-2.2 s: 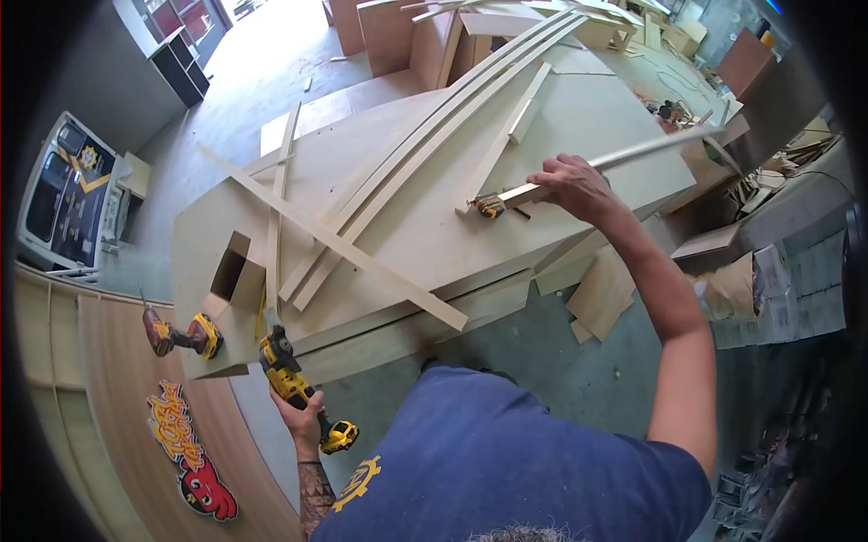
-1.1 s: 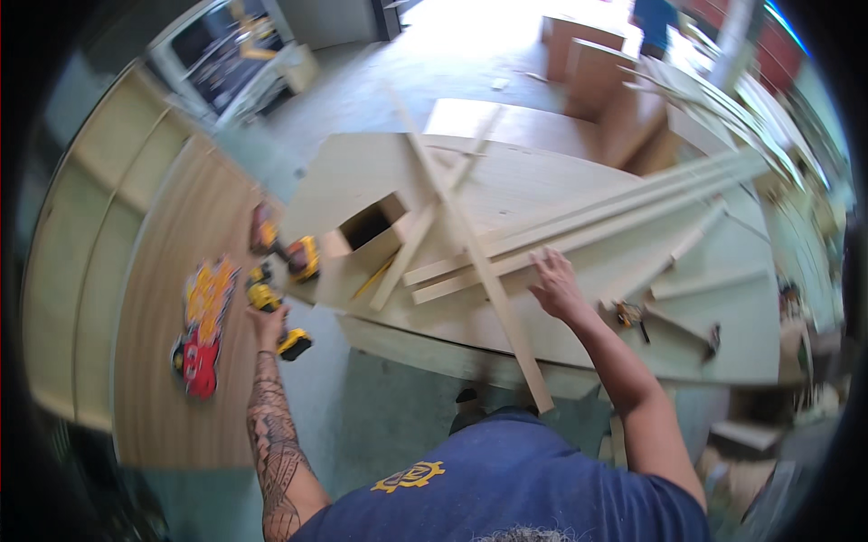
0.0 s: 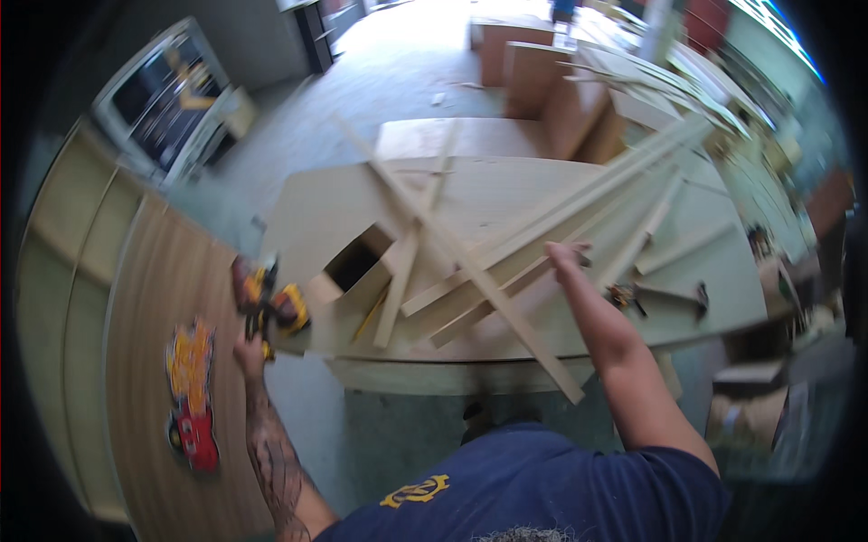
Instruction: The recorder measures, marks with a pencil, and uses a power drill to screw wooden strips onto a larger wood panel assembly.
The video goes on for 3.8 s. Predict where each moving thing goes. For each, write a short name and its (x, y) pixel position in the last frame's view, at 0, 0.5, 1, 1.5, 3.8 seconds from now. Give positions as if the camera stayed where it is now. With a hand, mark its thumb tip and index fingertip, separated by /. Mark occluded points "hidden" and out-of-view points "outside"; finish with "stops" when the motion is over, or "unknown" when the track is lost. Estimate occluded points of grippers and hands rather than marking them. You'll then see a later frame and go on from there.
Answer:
long plywood strip: (570, 244) (583, 245) (597, 270) (662, 289) (535, 384)
medium plywood strip: (454, 251) (454, 251) (454, 251) (464, 243) (484, 223)
left hand: (254, 343)/(248, 344) (245, 342)/(235, 354) (492, 305)/(450, 283) (504, 257)/(504, 259) (379, 398)/(383, 386)
right hand: (536, 247)/(576, 242) (573, 237)/(573, 242) (579, 255)/(583, 263) (657, 278)/(659, 281) (659, 357)/(655, 357)

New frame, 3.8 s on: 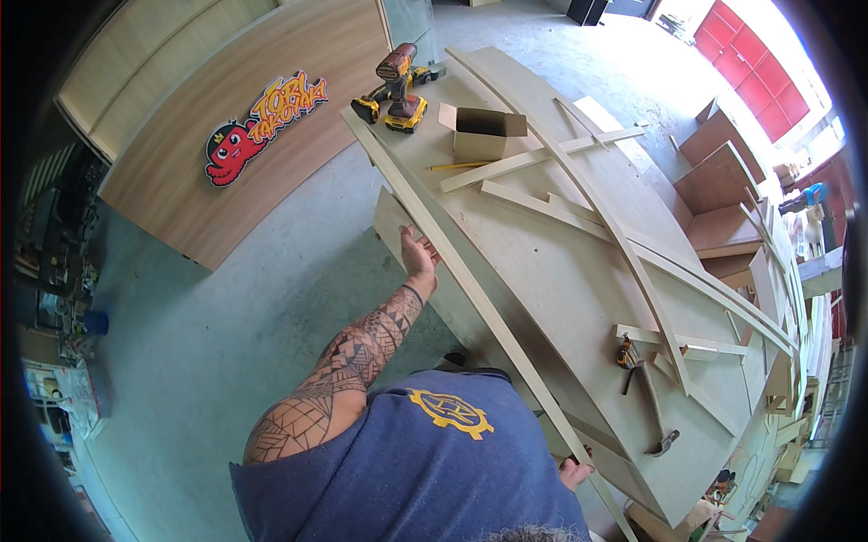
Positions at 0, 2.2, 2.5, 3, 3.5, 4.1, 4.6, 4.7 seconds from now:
yellow pencil: (458, 165) hidden (442, 155) (540, 407) (574, 431) (571, 429) (568, 437) (545, 429)
long plywood strip: (509, 346) hidden (537, 407) (556, 408) (566, 420) (566, 419) (561, 425) (549, 412)
left hand: (406, 226)/(417, 226) (430, 158)/(424, 155) (427, 160)/(430, 142) (533, 410)/(533, 404) (578, 437)/(581, 433) (577, 437)/(578, 431) (573, 446)/(569, 441) (552, 436)/(557, 428)
right hand: (590, 456)/(586, 453) (566, 423)/(566, 415) (564, 421)/(560, 419) (559, 405)/(553, 404) (555, 402)/(556, 406) (557, 403)/(558, 403) (554, 410)/(556, 409) (548, 415)/(548, 412)

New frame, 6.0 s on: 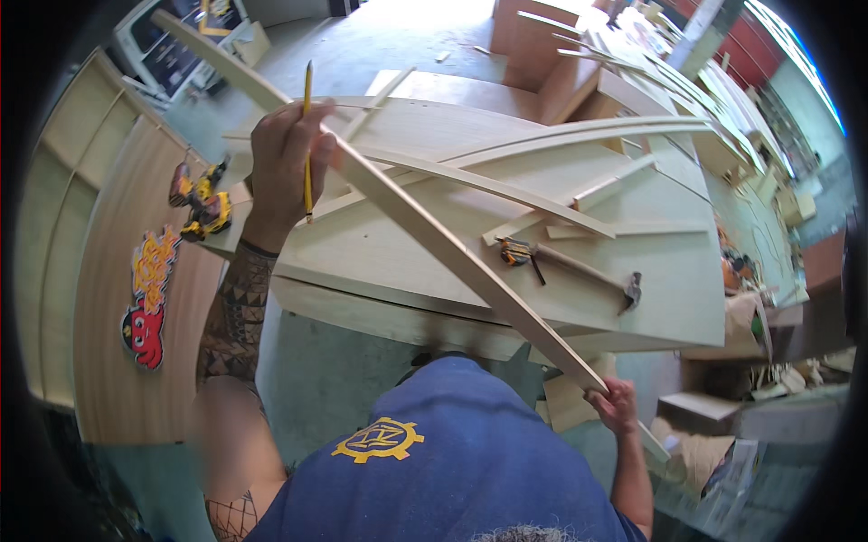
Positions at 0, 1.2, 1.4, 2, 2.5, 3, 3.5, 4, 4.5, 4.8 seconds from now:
yellow and black oscillating multi-tool: (202, 199) (202, 199) (212, 199) (202, 194) (191, 237) (187, 359) (284, 342) (447, 360) (454, 352) (457, 350)
yellow pencil: (308, 142) (399, 224) stops
long plywood strip: (468, 268) (486, 232) (501, 238) (503, 273) (503, 288) (501, 292) (506, 298) (507, 301) stops
left hand: (342, 142)/(336, 135) (242, 220)/(223, 223) (212, 231)/(198, 235) (198, 216)/(190, 211) (196, 238)/(194, 236) (200, 337)/(207, 338) (290, 378)/(298, 325) (434, 394)/(446, 325) (438, 382)/(461, 320) (439, 380)/(464, 318)
right hand: (585, 394)/(592, 394) (541, 354)/(559, 373) (546, 364)/(558, 380) (538, 371)/(547, 373) (539, 385)/(549, 370) (527, 365)/(532, 358) (527, 362)/(535, 360) (522, 356)/(531, 353) stops

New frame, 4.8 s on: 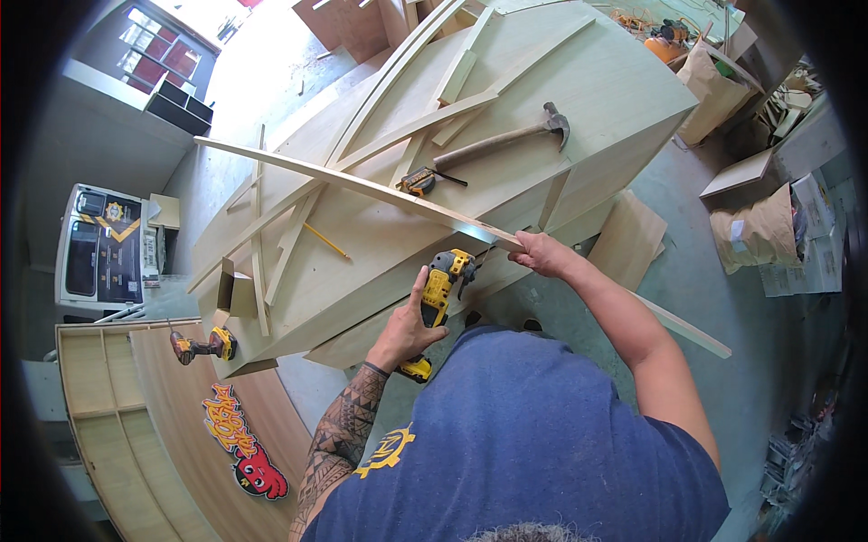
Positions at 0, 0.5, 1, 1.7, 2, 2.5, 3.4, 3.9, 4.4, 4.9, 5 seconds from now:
yellow and black oscillating multi-tool: (437, 297) (436, 291) (438, 288) (436, 286) (436, 285) (436, 286) (432, 284) (435, 285) (442, 284) stops
long plywood strip: (464, 224) (465, 226) (468, 229) (467, 230) (467, 229) (468, 234) (467, 243) (469, 243) (475, 242) (480, 247) (481, 246)
left hand: (445, 332)/(422, 268) (443, 328)/(422, 261) (441, 327)/(418, 259) (435, 322)/(417, 254) (436, 322)/(418, 255) (438, 327)/(413, 259) (433, 322)/(412, 253) (438, 320)/(419, 255) (442, 324)/(425, 258) (438, 315)/(424, 244) (441, 315)/(428, 245)
right hand: (511, 257)/(520, 248) (511, 258)/(518, 248) (512, 260)/(516, 249) (507, 260)/(513, 251) (506, 261)/(512, 252) (510, 262)/(511, 256) (504, 260)/(504, 260) (508, 263)/(508, 261) (505, 273)/(512, 262) (510, 269)/(518, 265) (512, 268)/(519, 264)

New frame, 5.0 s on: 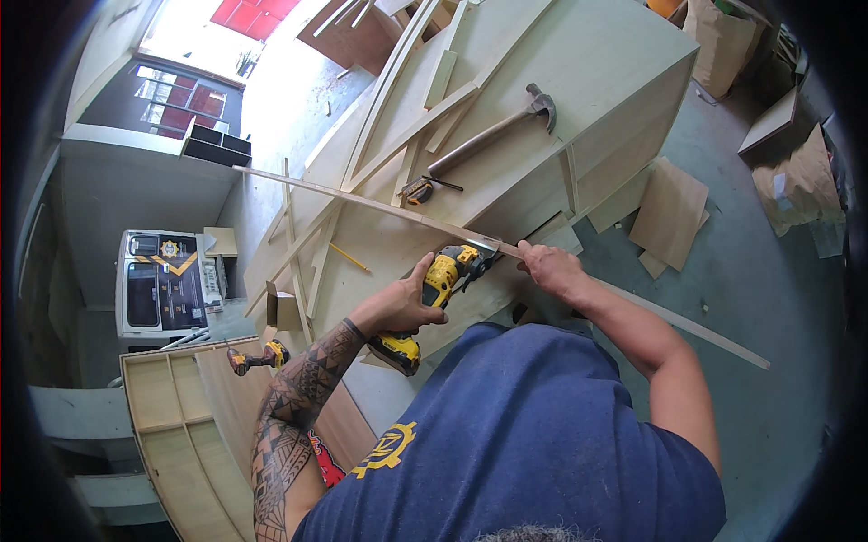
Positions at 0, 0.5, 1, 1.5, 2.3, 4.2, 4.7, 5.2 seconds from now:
yellow and black oscillating multi-tool: (435, 285) (438, 291) (438, 286) (425, 286) (313, 259) (307, 208) stops
long plywood strip: (488, 243) (491, 241) (501, 248) (552, 200) (612, 238) (473, 131) (495, 138) (518, 182)
cut length of plywood strip: hidden hidden hidden (368, 183) (348, 180) (329, 252) (269, 363) (329, 238)
left hand: (442, 317)/(427, 251) (447, 322)/(434, 259) (448, 318)/(434, 254) (440, 316)/(421, 254) (331, 255)/(310, 256) (402, 299)/(395, 295) (328, 369)/(323, 370) (338, 288)/(325, 281)
right hand: (522, 262)/(530, 256) (527, 270)/(535, 256) (529, 268)/(538, 260) (543, 221)/(560, 205) (529, 205)/(531, 186) (510, 130)/(499, 119) (590, 98)/(571, 86) (569, 132)/(549, 127)

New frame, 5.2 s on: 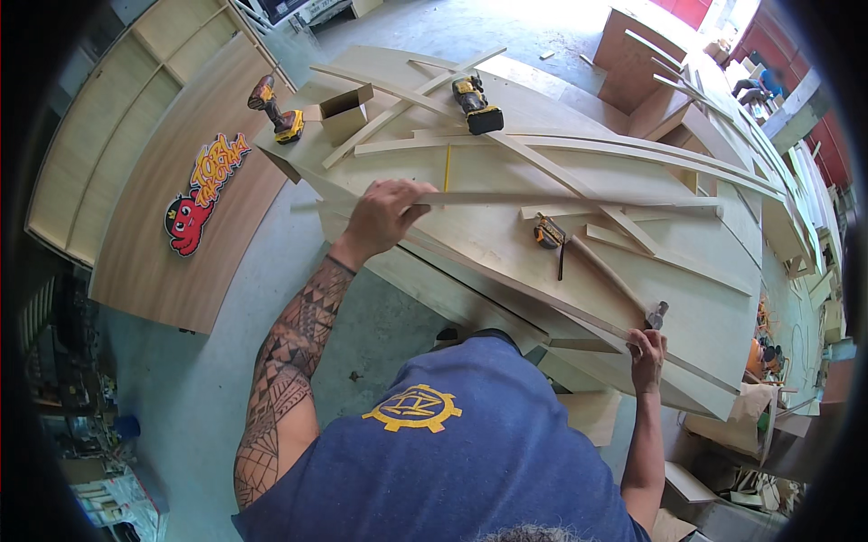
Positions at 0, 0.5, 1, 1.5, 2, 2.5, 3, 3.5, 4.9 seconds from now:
long plywood strip: (576, 313) (609, 290) (568, 336) (564, 316) (538, 290) (528, 288) (526, 300) (547, 300) (547, 300)
cut length of plywood strip: (502, 199) (531, 235) (504, 249) (494, 261) (477, 246) (468, 241) (477, 257) (491, 255) (491, 255)
left hand: (427, 203)/(427, 183) (472, 222)/(478, 209) (472, 236)/(481, 224) (459, 232)/(471, 227) (456, 256)/(473, 230) (429, 239)/(445, 213) (397, 223)/(409, 199) (385, 213)/(401, 188) (350, 114)/(357, 109)
right hand: (633, 346)/(634, 331) (643, 330)/(648, 315) (628, 365)/(629, 356) (627, 363)/(629, 350) (631, 356)/(647, 318) (574, 326)/(589, 293) (571, 317)/(579, 293) outside (366, 221)/(372, 201)

